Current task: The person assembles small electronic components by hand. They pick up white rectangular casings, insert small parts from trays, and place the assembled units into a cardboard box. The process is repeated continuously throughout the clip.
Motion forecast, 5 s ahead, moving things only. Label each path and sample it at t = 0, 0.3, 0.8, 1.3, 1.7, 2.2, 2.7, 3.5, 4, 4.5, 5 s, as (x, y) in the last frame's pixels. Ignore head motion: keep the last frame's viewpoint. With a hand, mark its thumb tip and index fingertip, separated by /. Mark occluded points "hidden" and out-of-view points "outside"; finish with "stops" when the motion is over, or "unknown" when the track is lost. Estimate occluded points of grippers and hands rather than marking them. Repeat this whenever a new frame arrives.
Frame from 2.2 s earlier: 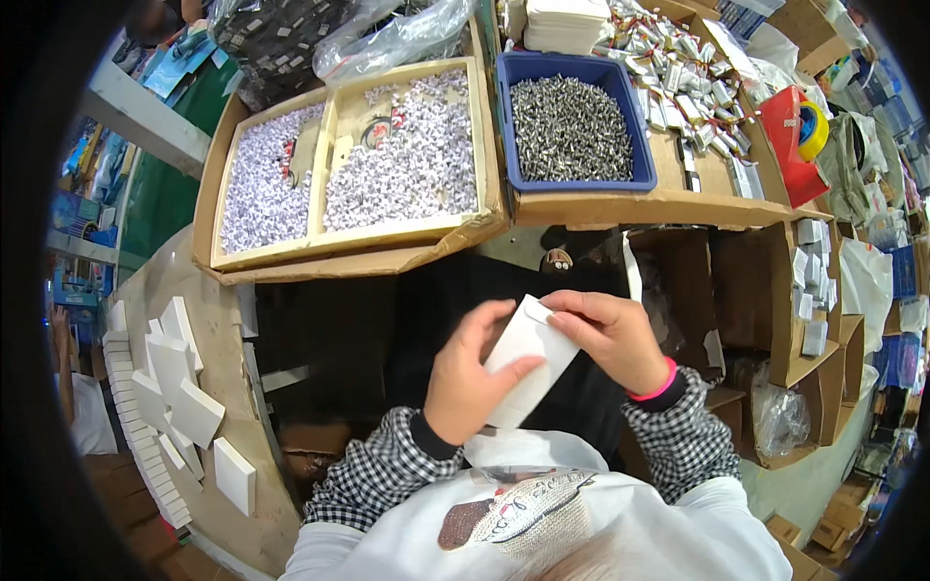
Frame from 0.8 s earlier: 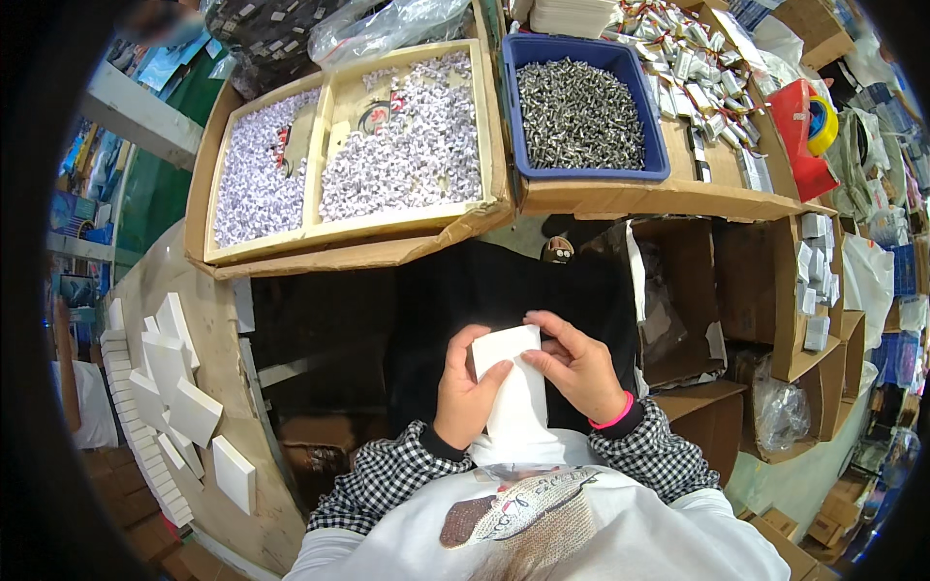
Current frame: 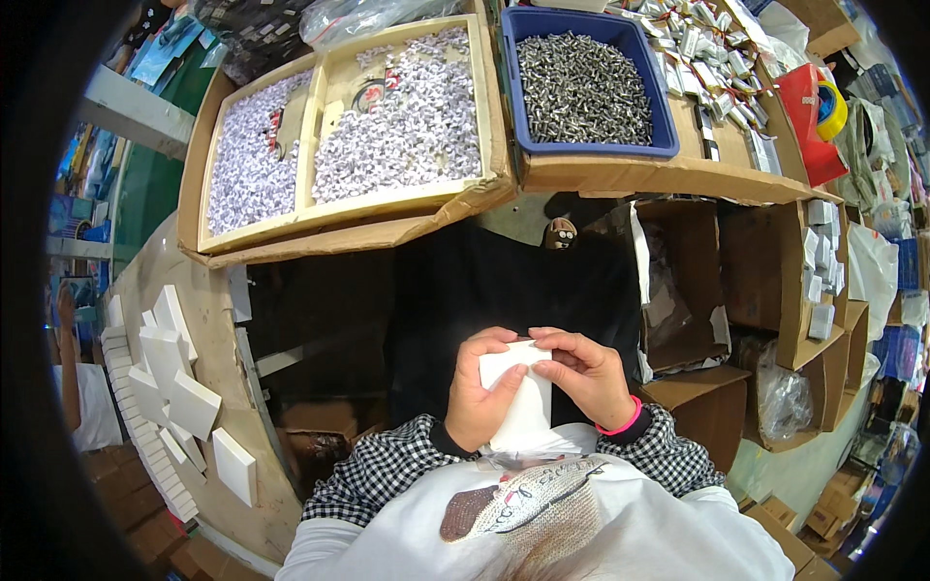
small white cardboard box: (519, 392) (518, 398) (520, 371) (521, 373) (521, 373) (521, 372) (528, 378) (501, 366) (508, 369) (510, 371) (500, 372)
piece of clear tape: hidden hidden hidden hidden (835, 137) (829, 170) (808, 170) (539, 320) (531, 341) (523, 338) hidden
left hand: (521, 371)/(506, 342) (519, 373)/(509, 340) (516, 353)/(506, 324) (520, 345)/(511, 317) (521, 347)/(511, 319) (520, 346)/(512, 319) (530, 359)/(520, 329) (511, 357)/(494, 331) (518, 365)/(501, 338) (517, 371)/(514, 339) (511, 359)/(493, 339)
right hand: (538, 368)/(536, 340) (537, 370)/(538, 342) (591, 322)/(593, 299) (832, 158)/(820, 155) (847, 149)/(836, 145) (833, 177)/(824, 176) (818, 177)/(810, 172) (550, 325)/(547, 301) (543, 341)/(547, 320) (532, 344)/(536, 323) (506, 386)/(514, 339)

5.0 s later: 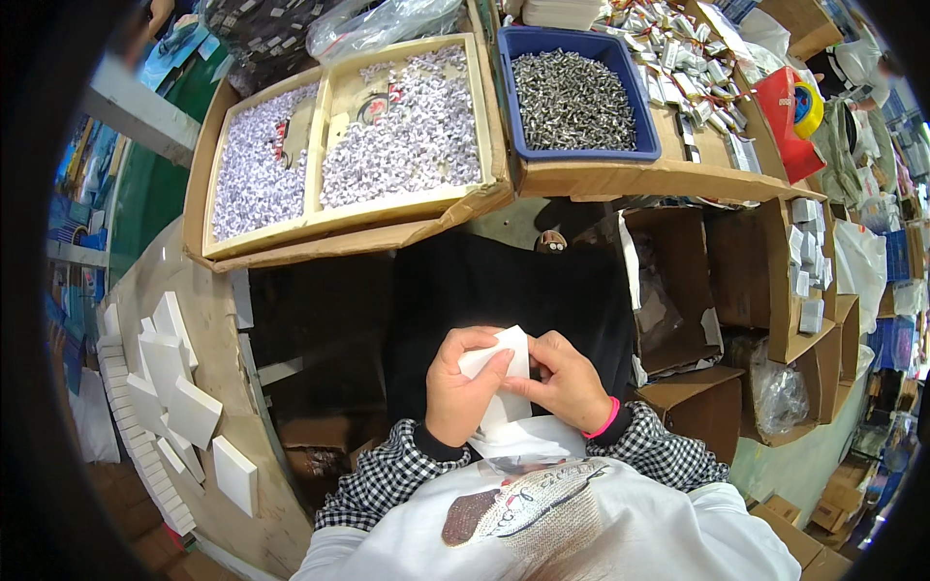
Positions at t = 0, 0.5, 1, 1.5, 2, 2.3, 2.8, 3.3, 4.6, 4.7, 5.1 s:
small white cardboard box: (500, 373) (546, 375) (539, 347) (540, 343) (541, 339) (543, 341) (537, 341) (536, 342) (522, 343) (524, 341) (504, 338)
folded paper leaflet: hidden hidden hidden hidden (735, 155) (730, 152) (720, 157) (716, 125) (685, 141) (681, 136) (684, 130)
left hand: (510, 359)/(492, 341) (529, 421)/(563, 329) (531, 393)/(544, 321) unknown
right hand: (506, 387)/(512, 342) (535, 354)/(526, 347) (748, 143)/(741, 140) (735, 154)/(726, 148) (752, 147)/(751, 141) (753, 172)/(750, 149) (728, 156)/(724, 134) (715, 125)/(715, 109) (678, 143)/(677, 111) (676, 140)/(676, 112) (678, 127)/(683, 103)

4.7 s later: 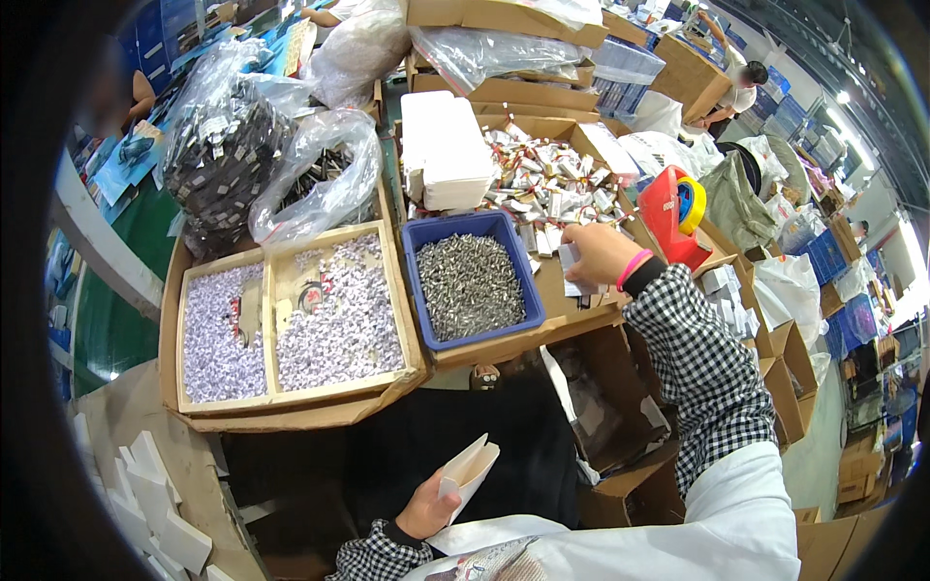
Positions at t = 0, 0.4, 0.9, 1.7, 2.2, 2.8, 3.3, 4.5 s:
small white cardboard box: (468, 475) (449, 475) (458, 481) (447, 492) (432, 482) (422, 477) (410, 469) (382, 462)
folded paper leaflet: (575, 270) (578, 263) (477, 440) (442, 476) hidden hidden hidden hidden
left hand: (454, 495)/(466, 459) (425, 499)/(455, 453) (422, 490)/(479, 462) (425, 498)/(474, 479) (397, 502)/(452, 454) (386, 489)/(440, 456) (375, 494)/(426, 447) (357, 495)/(395, 440)
right hand: (570, 276)/(569, 248) (572, 262)/(574, 238) (479, 443)/(459, 429) (453, 481)/(439, 469) (398, 380)/(375, 372) (349, 155)/(355, 153) (296, 186)/(316, 190) (265, 316)/(265, 308)

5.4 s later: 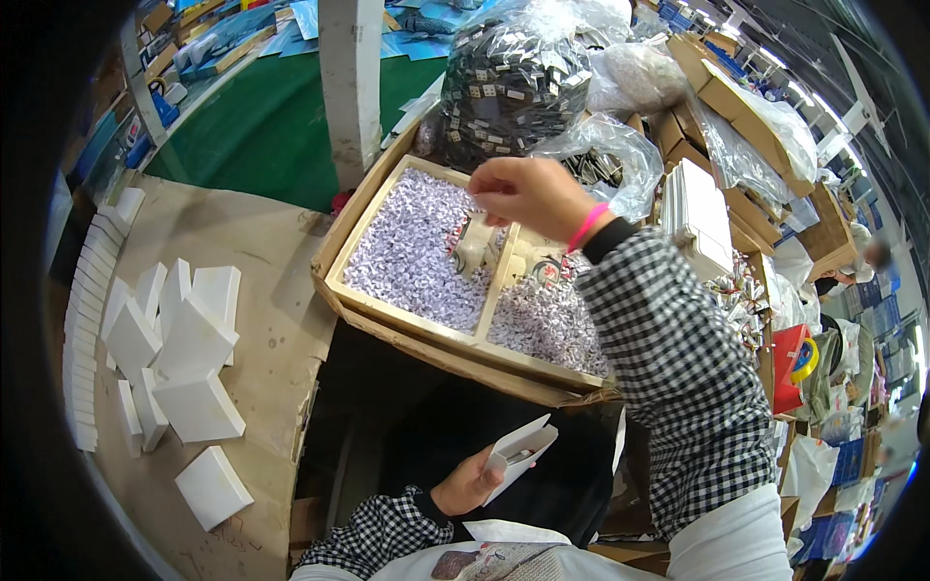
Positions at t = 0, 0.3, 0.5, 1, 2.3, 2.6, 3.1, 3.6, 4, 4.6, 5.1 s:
small white cardboard box: (519, 456) (513, 453) (513, 456) (520, 465) (560, 470) (563, 473) (565, 473) (560, 472) (556, 471) (555, 481) (552, 483)
left hand: (494, 474)/(524, 442) (484, 471)/(523, 441) (484, 475)/(519, 439) (499, 483)/(537, 445) (545, 487)/(567, 443) (548, 489)/(570, 445) (550, 489)/(570, 450) unknown
right hand: (483, 200)/(482, 198) (559, 250)/(556, 241) (553, 250)/(555, 247) (565, 454)/(558, 445) (681, 344)/(687, 340) (686, 353)/(688, 346) (670, 337)/(668, 328) (685, 336)/(685, 329) (682, 327)/(681, 324) (600, 472)/(600, 462) (585, 483)/(591, 455)

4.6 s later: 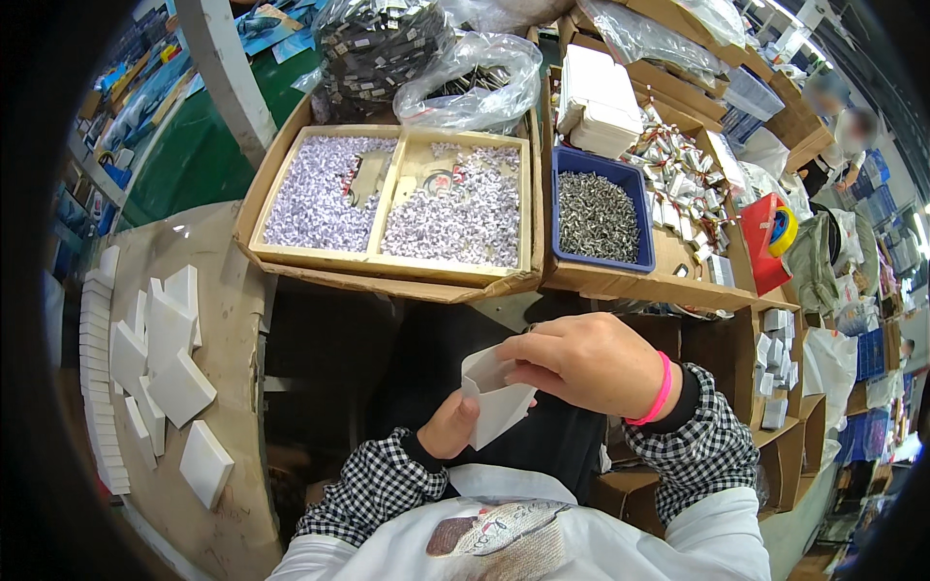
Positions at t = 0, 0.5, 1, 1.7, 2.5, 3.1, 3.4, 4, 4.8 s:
small white cardboard box: (497, 395) (496, 398) (492, 428) (498, 435) (505, 444) (534, 434) (535, 432) (539, 427) (525, 431)
left hand: (465, 404)/(518, 368) (455, 394)/(506, 370) (480, 423)/(475, 398) (475, 418)/(482, 410) (494, 434)/(501, 417) (544, 467)/(524, 392) (547, 461)/(528, 391) (544, 454)/(526, 389) (538, 458)/(512, 389)
right hand: (522, 371)/(521, 361) (533, 394)/(532, 362) (523, 423)/(520, 406) (524, 417)/(519, 394) (531, 438)/(528, 424) (547, 427)/(542, 403) (550, 424)/(544, 404) (557, 414)/(547, 396) (537, 418)/(528, 402)

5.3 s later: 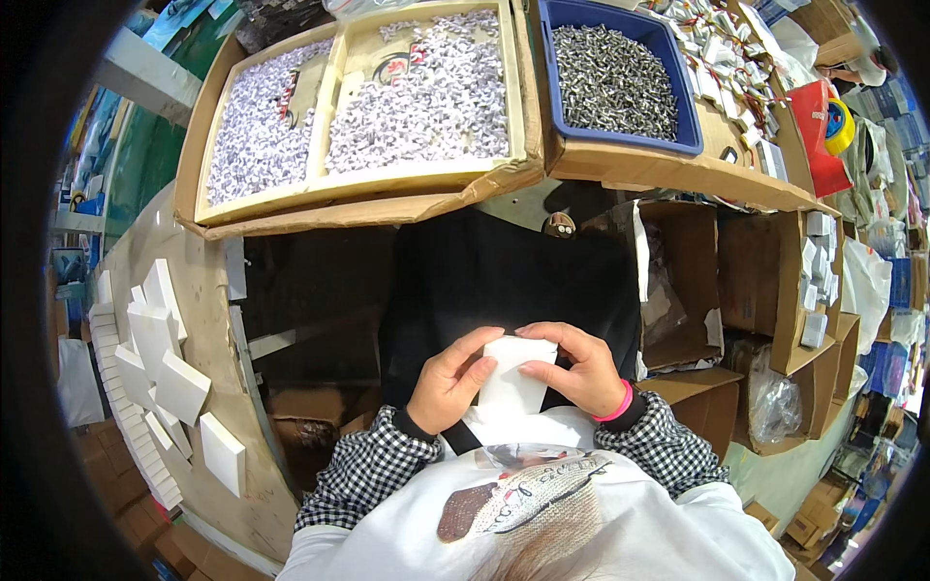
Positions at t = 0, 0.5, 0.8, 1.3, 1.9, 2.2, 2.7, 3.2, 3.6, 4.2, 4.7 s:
piece of clear tape: hidden hidden hidden hidden hidden hidden hidden (848, 159) (828, 181) (816, 206) (546, 343)
left hand: (494, 366)/(497, 332) (500, 365)/(505, 335) (495, 368)/(501, 340) (490, 376)/(495, 352) (506, 372)/(515, 355) (499, 353)/(500, 339) (506, 349)/(504, 329) (507, 349)/(506, 330) (502, 349)/(502, 331) (504, 359)/(501, 333) (524, 370)/(523, 341)
right hand: (524, 369)/(523, 333) (554, 348)/(539, 338) (545, 371)/(537, 342) (541, 377)/(534, 349) (547, 372)/(538, 351) (641, 300)/(636, 289) (841, 173)/(827, 169) (856, 172)/(845, 166) (834, 191)/(826, 186) (817, 215)/(809, 208) (561, 349)/(556, 316)

